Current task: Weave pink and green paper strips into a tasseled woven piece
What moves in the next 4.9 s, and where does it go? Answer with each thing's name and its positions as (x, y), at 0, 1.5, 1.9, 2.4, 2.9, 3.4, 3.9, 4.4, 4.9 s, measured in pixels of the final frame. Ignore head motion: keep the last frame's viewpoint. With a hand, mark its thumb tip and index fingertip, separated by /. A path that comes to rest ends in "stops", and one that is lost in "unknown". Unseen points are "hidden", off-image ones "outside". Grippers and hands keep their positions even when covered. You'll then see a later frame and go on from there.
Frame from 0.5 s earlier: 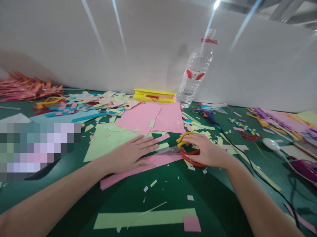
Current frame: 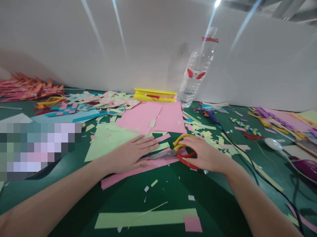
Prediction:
red and yellow handled scissors: (176, 153) (185, 149) (184, 148) (184, 148) (182, 148) (182, 149) (185, 148) (186, 148) (183, 149)
narrow green paper strip: (159, 147) (150, 146) (151, 145) (150, 145) (151, 145) (151, 147) (152, 147) stops
left hand: (152, 164)/(161, 145) (146, 147)/(152, 140) (146, 147)/(151, 139) (145, 147)/(151, 139) (147, 146)/(156, 141) (149, 146)/(157, 142) (149, 149)/(156, 146) (151, 167)/(157, 146) (150, 155)/(157, 147)
right hand: (183, 158)/(177, 150) (191, 157)/(185, 145) stops

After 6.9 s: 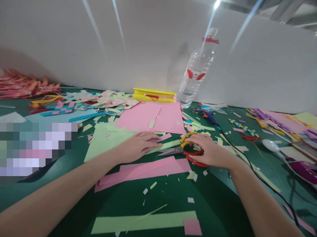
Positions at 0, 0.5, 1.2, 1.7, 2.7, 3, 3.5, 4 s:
red and yellow handled scissors: (183, 150) (180, 151) (179, 150) (177, 151) (175, 153) (173, 153) (173, 155) (172, 160)
wide pink paper strip: (135, 173) (135, 173) (135, 173) (135, 173) (135, 173) (135, 173) (135, 173) (132, 182)
wide pink paper strip: (157, 170) (157, 170) (157, 170) (157, 170) (157, 170) (157, 170) (157, 170) (149, 183)
right hand: (188, 157)/(182, 145) (184, 158)/(180, 148) (184, 156)/(180, 144) (182, 157)/(178, 145) (180, 159)/(177, 149) (179, 159)/(176, 149) (177, 161)/(174, 149) (180, 164)/(173, 152)

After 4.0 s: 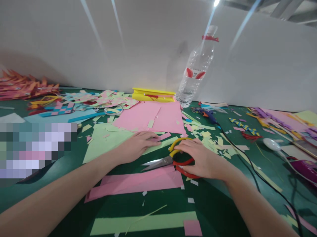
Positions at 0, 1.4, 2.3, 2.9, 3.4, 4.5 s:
red and yellow handled scissors: (172, 160) (181, 152) (181, 151) (181, 151) (179, 150) (174, 156)
right hand: (179, 164)/(173, 152) (187, 160)/(182, 146) (187, 158)/(182, 146) (187, 158)/(181, 145) (185, 157)/(179, 143) (181, 163)/(175, 150)

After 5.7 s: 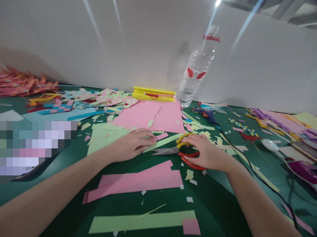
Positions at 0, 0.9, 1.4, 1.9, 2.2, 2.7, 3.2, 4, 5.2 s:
red and yellow handled scissors: (178, 151) (176, 151) (175, 151) (174, 151) (174, 152) (173, 151) (173, 152) (174, 153) (185, 151)
right hand: (184, 158)/(180, 145) (181, 158)/(177, 146) (180, 157)/(176, 147) (179, 158)/(175, 147) (178, 158)/(175, 148) (178, 159)/(175, 146) (179, 161)/(175, 146) (180, 162)/(175, 146) (191, 160)/(185, 146)

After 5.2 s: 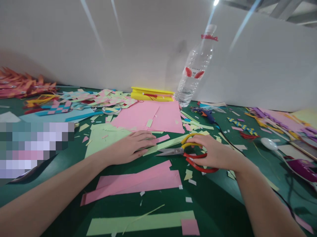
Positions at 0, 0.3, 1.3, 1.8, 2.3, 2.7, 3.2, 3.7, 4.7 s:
red and yellow handled scissors: (184, 151) (183, 151) (173, 156) (173, 162) (194, 129) (196, 134) (196, 133) (201, 135) (201, 135)
wide pink paper strip: (128, 182) (128, 182) (128, 182) (128, 187) (127, 192) stops
wide pink paper strip: (146, 184) (146, 184) (146, 184) (145, 191) (145, 196) stops
narrow green paper strip: (158, 147) (159, 148) (158, 148) (158, 148) (159, 147) (159, 149) (159, 149) (157, 149) (149, 153)
narrow pink paper strip: (161, 139) (162, 139) (162, 139) (162, 139) (162, 140) (162, 140) (162, 140) (160, 141) (154, 143)
left hand: (148, 150)/(159, 145) (148, 149)/(159, 147) (148, 147)/(159, 148) (147, 148)/(158, 148) (151, 157)/(159, 148) (151, 158)/(152, 155) (152, 161)/(154, 153) (152, 152)/(152, 150) (136, 169)/(146, 160)
right hand: (190, 160)/(184, 146) (190, 160)/(184, 145) (182, 165)/(173, 149) (186, 168)/(174, 153) (193, 134)/(200, 125) (194, 136)/(205, 130) (195, 136)/(203, 129) (185, 141)/(178, 139) (182, 146)/(180, 146)

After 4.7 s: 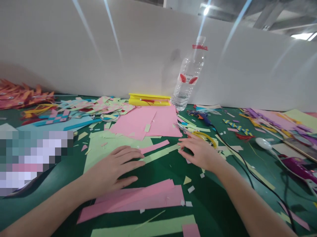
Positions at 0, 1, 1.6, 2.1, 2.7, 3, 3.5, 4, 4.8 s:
wide pink paper strip: (128, 199) (138, 194) (143, 171) (149, 167) (136, 171) (137, 170) (136, 170) (139, 168) (132, 174)
wide pink paper strip: (146, 202) (155, 198) (158, 168) (157, 169) (149, 168) (150, 168) (148, 167) (148, 168) (145, 168)
narrow green paper strip: (149, 159) (144, 157) (140, 157) (140, 157) (136, 161) (137, 161) (139, 158) (142, 157) (136, 158)
wide green paper strip: (143, 229) (143, 229) (143, 229) (149, 201) (143, 181) (143, 182) (146, 190) stops
narrow pink paper strip: (153, 148) (140, 152) (140, 152) (140, 152) (148, 149) (148, 149) (147, 149) stops
small pink paper square: (191, 230) (191, 230) (191, 230) (188, 208) (185, 191) stops
thin green paper sliver: (145, 222) (145, 222) (145, 222) (147, 187) hidden hidden hidden hidden hidden
left hand: (136, 176)/(146, 166) (140, 213)/(154, 187) (140, 212)/(157, 177) (142, 204)/(155, 173) (139, 168)/(143, 154) (136, 166)/(142, 160) (134, 162)/(136, 164) (136, 163)/(138, 163) (129, 152)/(127, 151)
right hand: (181, 150)/(179, 150) (171, 173)/(168, 159) (171, 196)/(165, 169) (166, 214)/(168, 183) (170, 158)/(166, 149) (167, 165)/(161, 154) (169, 161)/(163, 155) (159, 167)/(155, 154) (176, 143)/(172, 145)

